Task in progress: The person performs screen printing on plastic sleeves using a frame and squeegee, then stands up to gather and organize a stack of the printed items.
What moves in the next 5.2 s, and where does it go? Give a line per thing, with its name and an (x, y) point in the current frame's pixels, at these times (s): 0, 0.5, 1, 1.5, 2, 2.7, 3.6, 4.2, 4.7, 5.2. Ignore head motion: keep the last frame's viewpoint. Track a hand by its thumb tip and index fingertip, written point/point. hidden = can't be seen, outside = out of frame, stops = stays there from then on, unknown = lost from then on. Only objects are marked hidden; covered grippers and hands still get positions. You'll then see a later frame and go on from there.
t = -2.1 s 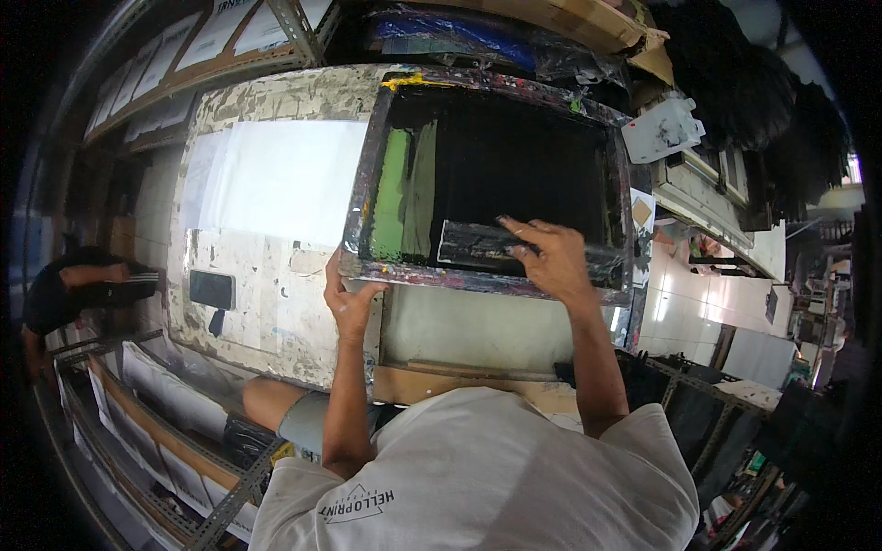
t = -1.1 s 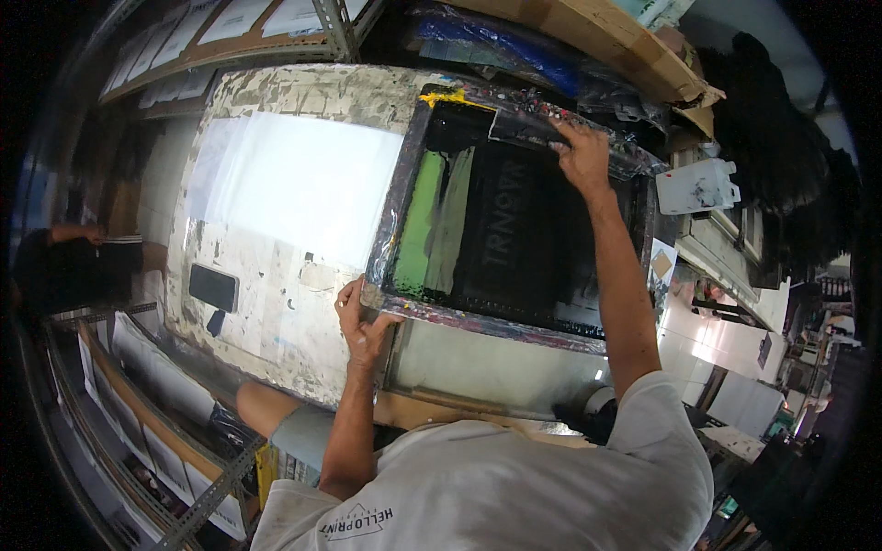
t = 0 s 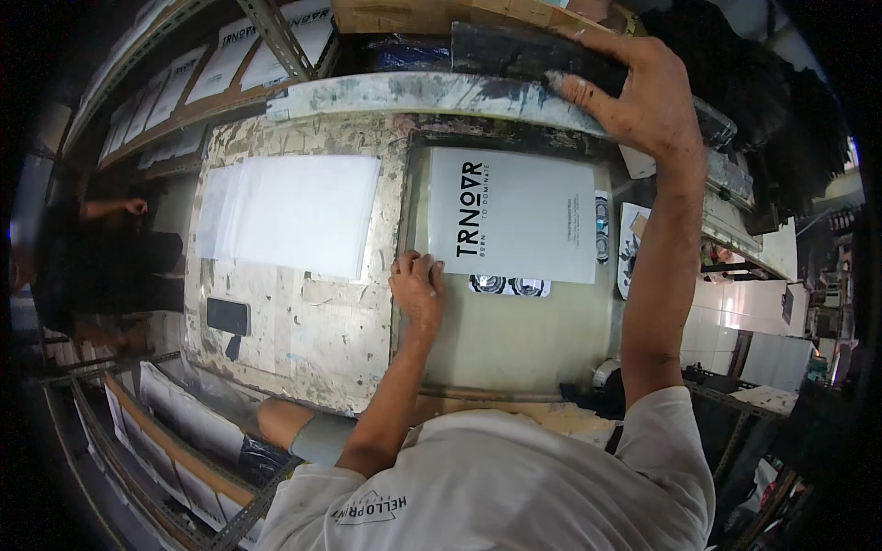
paint-stained screen printing frame: (503, 107) (492, 83) (483, 90) (485, 87) (477, 89) (486, 78) (516, 100) (484, 208) stops
black inky squeegee: (565, 62) (567, 43) (566, 41) (569, 38) (564, 36) (570, 26) (547, 195) (530, 268) (527, 202) (528, 131)
white plastic sleeve: (510, 215) (515, 214) (378, 221) (270, 234) (270, 234) (270, 234) hidden hidden hidden hidden
white plastic sleeve: (296, 215) (296, 215) (296, 215) (299, 218) (301, 220) (448, 212) (511, 217) hidden hidden hidden
left hand: (435, 265)/(425, 255) (441, 241)/(420, 234) (291, 268)/(272, 267) (327, 253)/(314, 243) (338, 251)/(333, 250) (474, 253)/(478, 224) (530, 254)/(533, 214) (399, 309)/(359, 276) (401, 314)/(360, 287) (395, 314)/(359, 287)
right hand: (561, 88)/(584, 40) (572, 66)/(593, 24) (566, 61)/(583, 18) (576, 60)/(589, 20) (580, 59)/(594, 19) (557, 48)/(562, 25) (554, 66)/(570, 30) (519, 271)/(509, 238) (518, 214)/(507, 173) (518, 136)/(505, 112)

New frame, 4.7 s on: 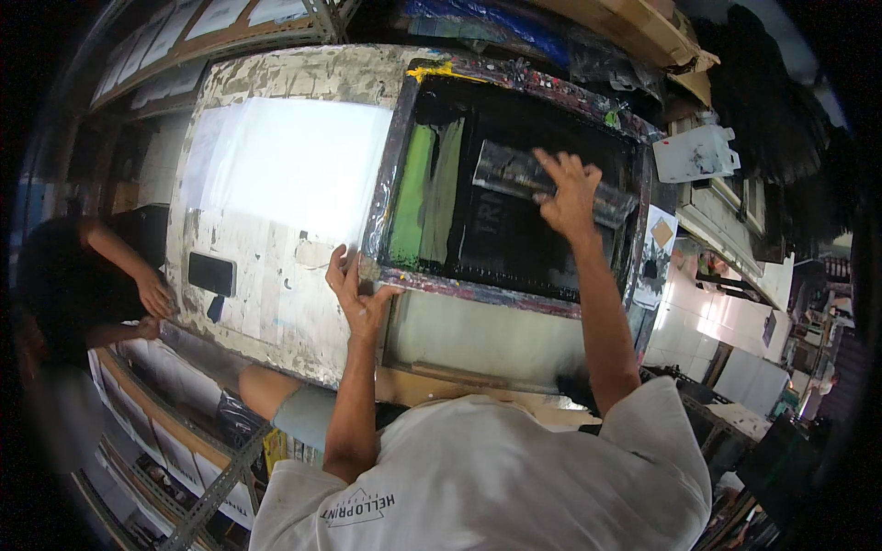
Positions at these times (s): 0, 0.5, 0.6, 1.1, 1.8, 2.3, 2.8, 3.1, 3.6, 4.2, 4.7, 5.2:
paint-stained screen printing frame: (513, 186) (513, 186) (512, 186) (525, 187) (562, 62) (546, 46) (543, 47) (543, 45) (529, 29) (614, 68) (608, 77) (528, 181)
black inky squeegee: (554, 185) (565, 110) (564, 125) (569, 268) (652, 28) (655, 24) (655, 23) (655, 22) (648, 15) hidden hidden (569, 244)
white plastic sleeve: hidden hidden hidden hidden (542, 197) (472, 175) (280, 178) (174, 256) (174, 256) (174, 256) hidden hidden
white plastic sleeve: (296, 165) (296, 165) (296, 165) (296, 165) (296, 165) (296, 165) (299, 164) (301, 163) (376, 193) (532, 188) (539, 199) hidden
left hand: (402, 285)/(361, 252) (395, 284)/(360, 251) (396, 285)/(361, 251) (383, 258)/(335, 223) (454, 231)/(444, 226) (368, 208)/(344, 193) (213, 250)/(193, 255) (350, 218)/(340, 212) (424, 230)/(411, 202) (551, 249)/(565, 221) (559, 255)/(573, 223) (382, 260)/(348, 219)
right hand: (542, 196)/(538, 150) (554, 113)/(545, 85) (552, 126)/(540, 101) (540, 302)/(558, 251) (666, 69)/(684, 26) (672, 55)/(684, 15) (672, 58)/(683, 20) (676, 55)/(692, 22) (677, 46)/(681, 11) (660, 40)/(684, 12) (657, 46)/(681, 15) (578, 257)/(582, 218)

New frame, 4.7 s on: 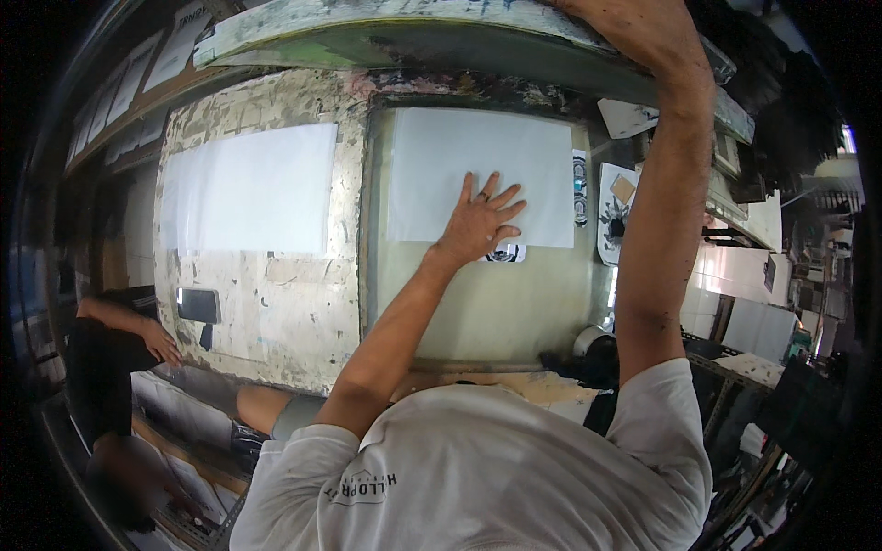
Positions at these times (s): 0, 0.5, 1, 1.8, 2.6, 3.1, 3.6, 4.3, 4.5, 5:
paint-stained screen printing frame: (482, 39) (453, 161) (454, 173) (458, 180) (466, 119) (467, 91) (468, 65) (423, 33) (435, 27) (444, 35)
black inky squeegee: hidden (498, 212) (494, 203) (490, 116) hidden hidden hidden outside outside hidden
white plastic sleeve: (482, 179) hidden hidden hidden (480, 201) (499, 184) (441, 177) (111, 340) stops
white plastic sleeve: (256, 190) (256, 190) (256, 190) (256, 190) (256, 190) (256, 190) (256, 190) (263, 194) (262, 199) (370, 213)
left hand: (516, 231)/(524, 196) (338, 264)/(303, 231) (366, 288)/(327, 258) (356, 288)/(326, 261) (321, 192)/(292, 177) (398, 222)/(387, 217) (339, 213)/(321, 204) (318, 233)/(308, 228) (301, 227)/(295, 226) (413, 231)/(404, 202)
right hand: outside (514, 225)/(503, 183) (487, 221)/(474, 175) (484, 116)/(465, 99) (501, 104)/(514, 34) unknown

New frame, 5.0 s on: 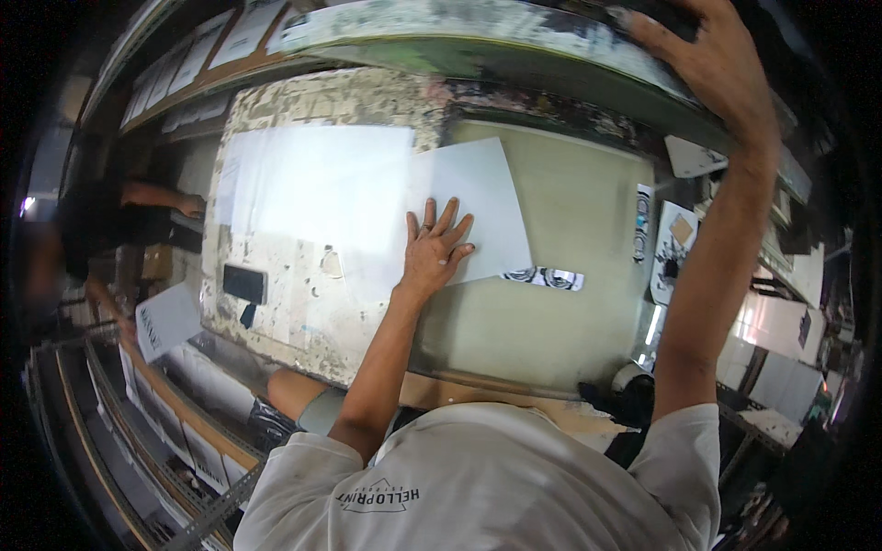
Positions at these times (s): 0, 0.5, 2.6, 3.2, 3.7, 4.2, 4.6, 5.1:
paint-stained screen printing frame: (537, 58) (608, 77) (524, 195) (538, 191) (606, 114) (605, 95) (521, 59) (516, 48)
black inky squeegee: hidden hidden (572, 112) (562, 271) (623, 66) (617, 30) (611, 7) (613, 5)
white plastic sleeve: (434, 220) (541, 197) hidden hidden (590, 222) (577, 209) (473, 190) (223, 240)
left hand: (475, 245)/(470, 215) (581, 240)/(589, 208) (419, 300)/(383, 269) (399, 277)/(358, 246) (440, 214)/(417, 196) (469, 232)/(456, 223) (372, 223)/(351, 211) (356, 242)/(342, 233)
right hand: (620, 24)/(629, 3) (618, 16)/outside (560, 118)/(550, 85) (558, 281)/(544, 242) (616, 77)/(628, 30) (616, 45)/(630, 22) (631, 42)/(649, 2) (643, 42)/outside

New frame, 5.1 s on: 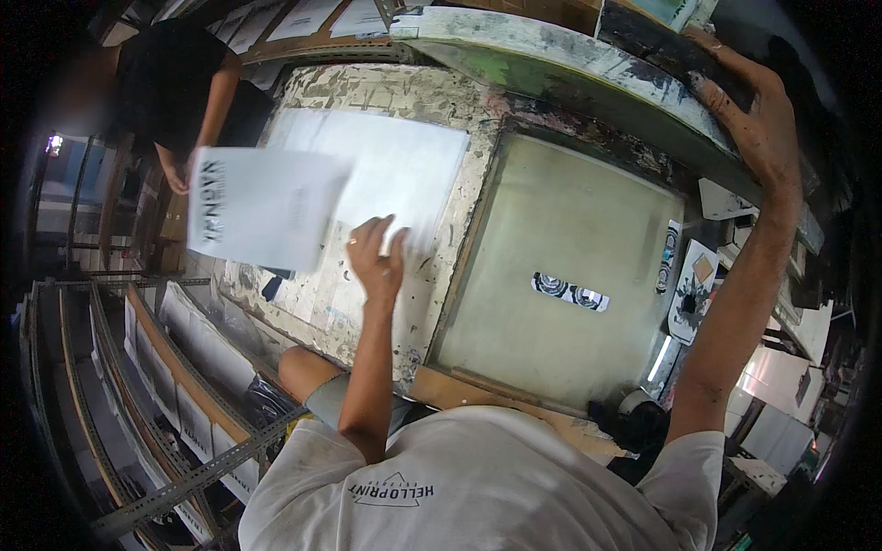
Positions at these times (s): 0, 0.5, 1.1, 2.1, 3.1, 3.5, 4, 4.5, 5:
paint-stained screen printing frame: (586, 76) (591, 74) (656, 109) (625, 170) (565, 211) (565, 210) (592, 215) (677, 154) (683, 146)
black inky squeegee: (675, 52) (674, 49) hidden (660, 132) (608, 165) (615, 141) (594, 290) (674, 93) (678, 83)
white plastic sleeve: (386, 172) (383, 181) (568, 205) (593, 230) (593, 230) (593, 230) (593, 230) (593, 230) (609, 229)
left hand: (397, 232)/(385, 222) (413, 204)/(414, 197) (575, 254)/(589, 237) (513, 214)/(469, 162) (455, 295)/(418, 255) (452, 295)/(418, 257) (432, 268)/(401, 232) (480, 223)/(457, 202) (499, 247)/(491, 239)
right hand: (697, 90)/(706, 51) (700, 82)/(709, 47) (678, 68)/(692, 48) (664, 160)/(678, 103) (596, 177)/(595, 135) (602, 142)/(594, 116) (584, 294)/(583, 253) (674, 106)/(681, 67) (680, 98)/(682, 62)

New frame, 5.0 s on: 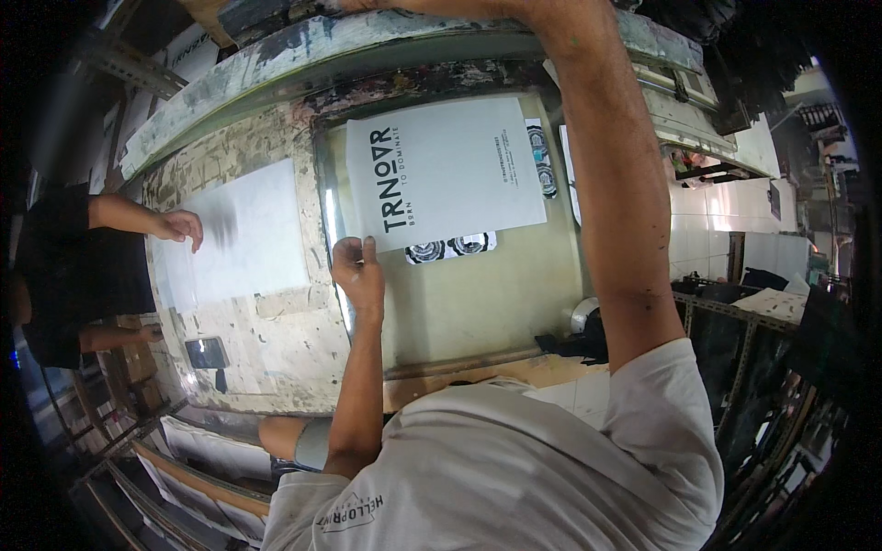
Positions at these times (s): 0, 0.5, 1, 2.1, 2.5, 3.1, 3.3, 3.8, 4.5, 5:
paint-stained screen printing frame: (413, 52) (324, 60) (307, 66) (322, 47) (372, 46) (381, 51) (371, 58) (401, 174) (411, 172) (416, 172)
black inky squeegee: outside outside outside outside hidden hidden hidden (450, 221) (433, 94) (432, 103)
white plastic sleeve: (446, 171) (358, 191) (232, 265) (122, 420) hidden hidden hidden hidden hidden hidden
white plastic sleeve: (232, 234) (232, 234) hidden (298, 227) (405, 171) (441, 174) (434, 175) hidden hidden hidden
left hand: (369, 241)/(358, 239) (289, 246)/(274, 245) (236, 296)/(215, 303) (353, 245)/(344, 229) (456, 208)/(458, 178) (493, 218)/(495, 189) (474, 214)/(474, 178) (334, 300)/(289, 276) (355, 307)/(308, 289) (349, 307)/(308, 290)
right hand: (349, 14)/outside outside outside outside outside outside (359, 4)/outside (445, 230)/(421, 196) (430, 114)/(407, 76) (430, 114)/(404, 98)

